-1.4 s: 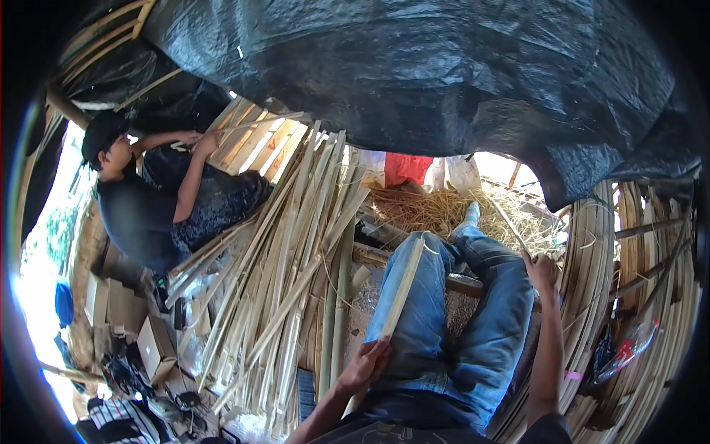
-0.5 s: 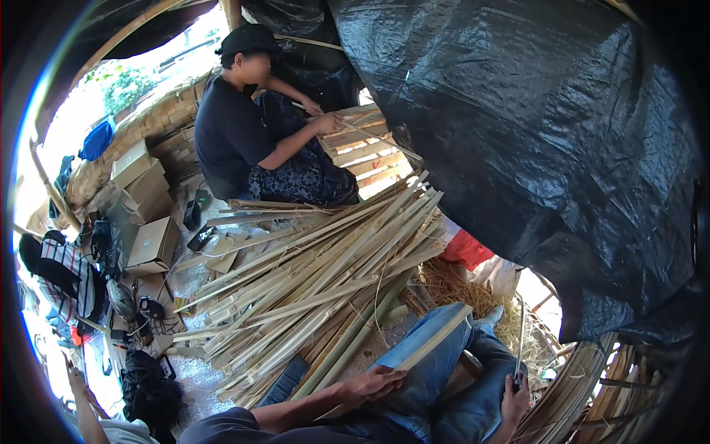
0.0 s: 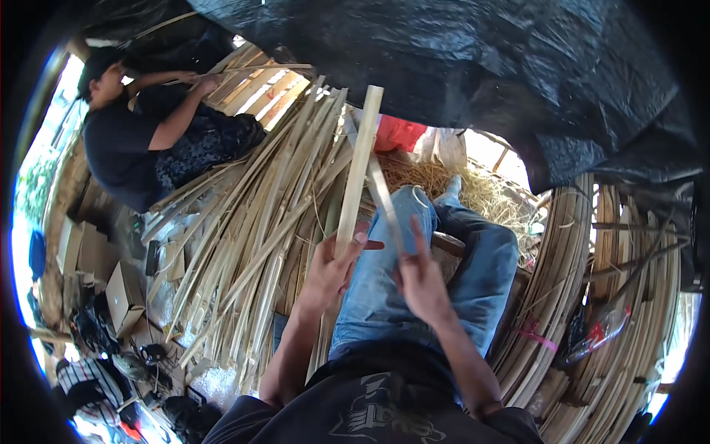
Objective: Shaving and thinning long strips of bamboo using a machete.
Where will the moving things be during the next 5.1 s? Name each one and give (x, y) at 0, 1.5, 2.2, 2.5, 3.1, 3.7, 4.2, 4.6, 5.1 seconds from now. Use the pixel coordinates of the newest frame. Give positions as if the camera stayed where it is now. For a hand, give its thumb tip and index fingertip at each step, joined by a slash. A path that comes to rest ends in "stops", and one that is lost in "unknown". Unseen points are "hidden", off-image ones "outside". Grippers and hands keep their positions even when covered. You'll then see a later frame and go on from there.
machete: (380, 194) (327, 243) (334, 238) (334, 234) (339, 232) (347, 219) (348, 221) (356, 220) (359, 220)
long pale bamboo strip: (349, 211) (318, 223) (327, 214) (327, 214) (330, 211) (336, 201) (340, 207) (349, 202) (352, 201)
left hand: (367, 240)/(366, 228) (340, 248)/(340, 256) (347, 248)/(346, 253) (351, 248)/(348, 254) (350, 247)/(349, 254) (358, 241)/(358, 250) (361, 240)/(359, 248) (368, 238)/(367, 247) (369, 239)/(369, 247)
right hand: (402, 259)/(419, 224) (446, 251)/(443, 234) (434, 220)/(436, 208) (449, 215)/(459, 210) (422, 170)/(408, 167) (403, 198)/(399, 196) (424, 231)/(420, 227) (418, 250)/(413, 248) (417, 252)/(418, 249)

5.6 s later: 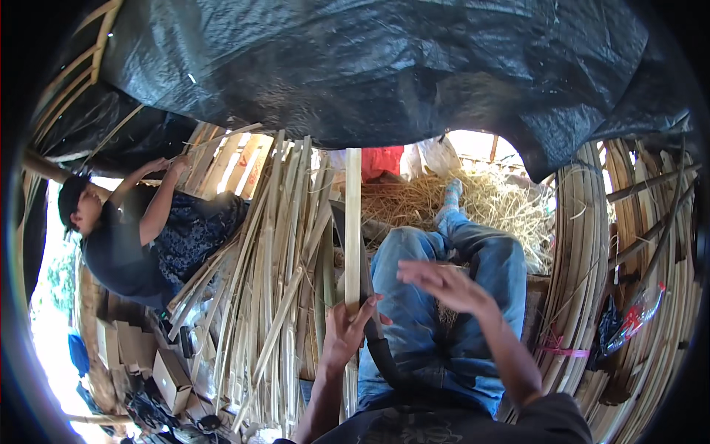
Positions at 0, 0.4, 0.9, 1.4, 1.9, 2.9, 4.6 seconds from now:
machete: (364, 277) (368, 282) (465, 250) (427, 205) (399, 216) (441, 198) hidden
long pale bamboo strip: (353, 266) (357, 270) (367, 274) (380, 280) (376, 280) (386, 290) (340, 332)
left hand: (372, 300)/(379, 301) (368, 302)/(377, 302) (372, 299)/(380, 299) (380, 306)/(390, 296) (368, 305)/(385, 294) (383, 343)/(394, 345) (322, 404)/(323, 405)
right hand: (416, 286)/(404, 261) (375, 353)/(380, 310) (439, 312)/(450, 269) (403, 262)/(401, 253) (380, 257)/(386, 262) (433, 242)/(421, 247) (469, 219)/(474, 233)

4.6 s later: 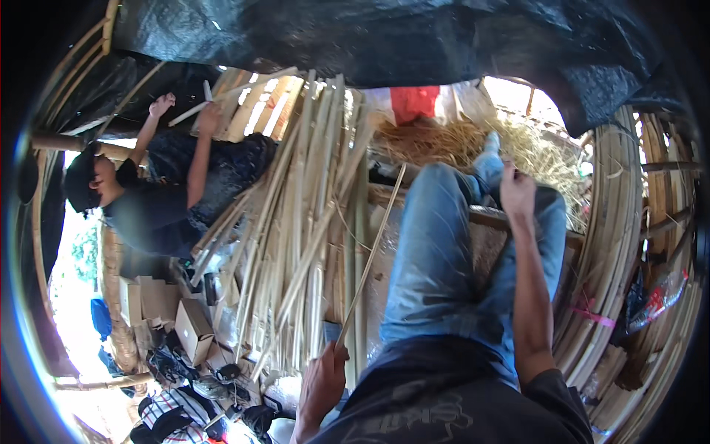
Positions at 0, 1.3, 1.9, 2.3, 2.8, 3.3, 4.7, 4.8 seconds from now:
machete: hidden (376, 258) (403, 177) (483, 99) (381, 217) (378, 275) (494, 148) (442, 131)
long pale bamboo strip: (365, 272) (415, 246) (380, 266) (367, 233) (430, 207) (432, 206) (396, 218) (409, 205)
left hand: (343, 350)/(344, 352) (390, 302)/(383, 299) (345, 345)/(343, 345) (345, 314)/(350, 327) (404, 262)/(403, 285) (404, 274)/(397, 299) (379, 266)/(384, 292) (394, 253)/(400, 281)
right hand: (500, 165)/(505, 180) (419, 265)/(445, 253) (451, 186)/(474, 183) (503, 139)/(510, 163) (433, 253)/(449, 247) (434, 269)/(454, 244) (491, 140)/(487, 159) (469, 174)/(472, 186)

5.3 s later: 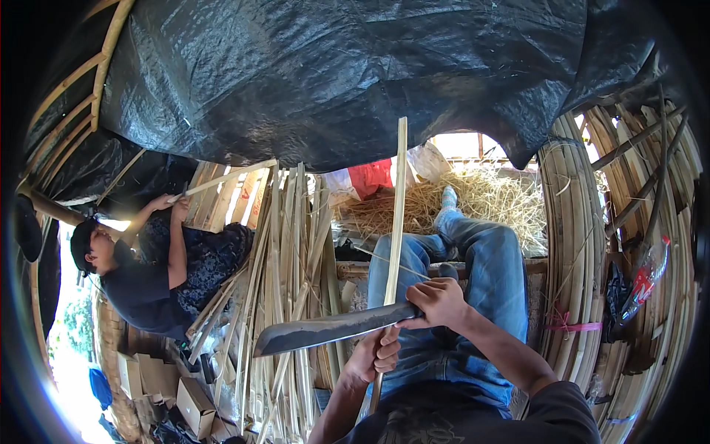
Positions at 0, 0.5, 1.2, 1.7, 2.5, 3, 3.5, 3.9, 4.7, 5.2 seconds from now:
machete: (344, 326) (392, 262) (419, 180) (347, 318) (404, 204) (496, 149) (363, 234) (420, 192) (366, 251) (354, 306)
long pale bamboo strip: (395, 258) (391, 270) (378, 273) (382, 265) (376, 300) (362, 300) (384, 292) (374, 300) (376, 286) (388, 275)
left hand: (381, 320)/(382, 343) (370, 343)/(378, 374) (368, 328)/(377, 351) (372, 316)/(383, 342) (356, 365)/(363, 390) (347, 377)/(357, 399) (355, 373)/(364, 393) (351, 387)/(363, 406) (373, 333)/(380, 345) (385, 340)/(382, 338)
right hand: (397, 325)/(417, 299) (434, 263)/(455, 245) (436, 229)/(434, 255) (396, 314)/(417, 290) (434, 230)/(451, 222) (495, 192)/(482, 211) (411, 253)/(425, 241) (441, 207)/(448, 210) (405, 281)/(420, 286) (396, 308)/(420, 293)

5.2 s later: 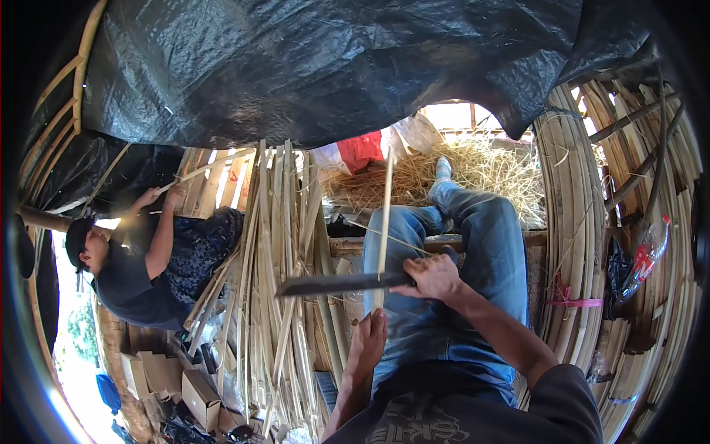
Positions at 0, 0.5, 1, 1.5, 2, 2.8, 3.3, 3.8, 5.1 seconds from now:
machete: (349, 283) (413, 168) (427, 203) (335, 297) (481, 139) (352, 295) (381, 234) (465, 179) (364, 276)
long pale bamboo strip: (384, 250) (371, 293) (369, 261) (381, 258) (392, 286) (384, 276) (380, 310) (368, 290) (387, 273)
left hand: (383, 317)/(380, 315) (361, 374)/(367, 391) (360, 333)/(378, 347) (370, 324)/(376, 340) (371, 373)/(371, 384) (382, 312)/(387, 330) (369, 376)/(373, 394) (370, 347)/(371, 360) (383, 323)/(373, 315)
right hand: (393, 284)/(417, 268) (425, 194)/(446, 201) (439, 225)/(436, 252) (391, 308)/(417, 290) (479, 158)/(476, 178) (395, 304)/(417, 291) (414, 263)/(430, 259) (475, 204)/(462, 232) (397, 300)/(422, 290)

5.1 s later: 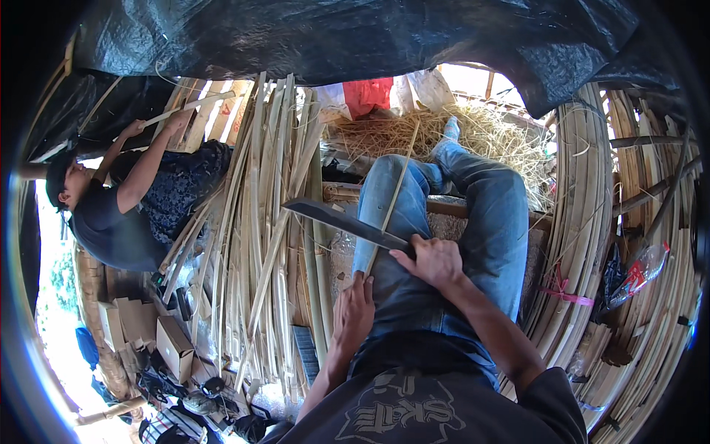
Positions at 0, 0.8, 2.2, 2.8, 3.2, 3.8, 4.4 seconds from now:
machete: (357, 228) (405, 135) (335, 237) (375, 175) (348, 224) (363, 185) (361, 184)
long pale bamboo strip: (383, 228) (363, 278) (368, 214) (364, 225) (350, 222) (366, 221) (377, 212)
left hand: (372, 282)/(363, 271) (340, 347)/(339, 351) (354, 284)/(352, 286) (340, 296)/(331, 290) (334, 298)/(326, 293) (340, 293)/(344, 318) (354, 286)/(354, 314)
right hand: (390, 258)/(417, 251) (425, 184)/(442, 197) (387, 255)/(416, 240) (414, 212)/(442, 211) (398, 237)/(424, 220) (408, 236)/(419, 230) (411, 221)/(432, 215)

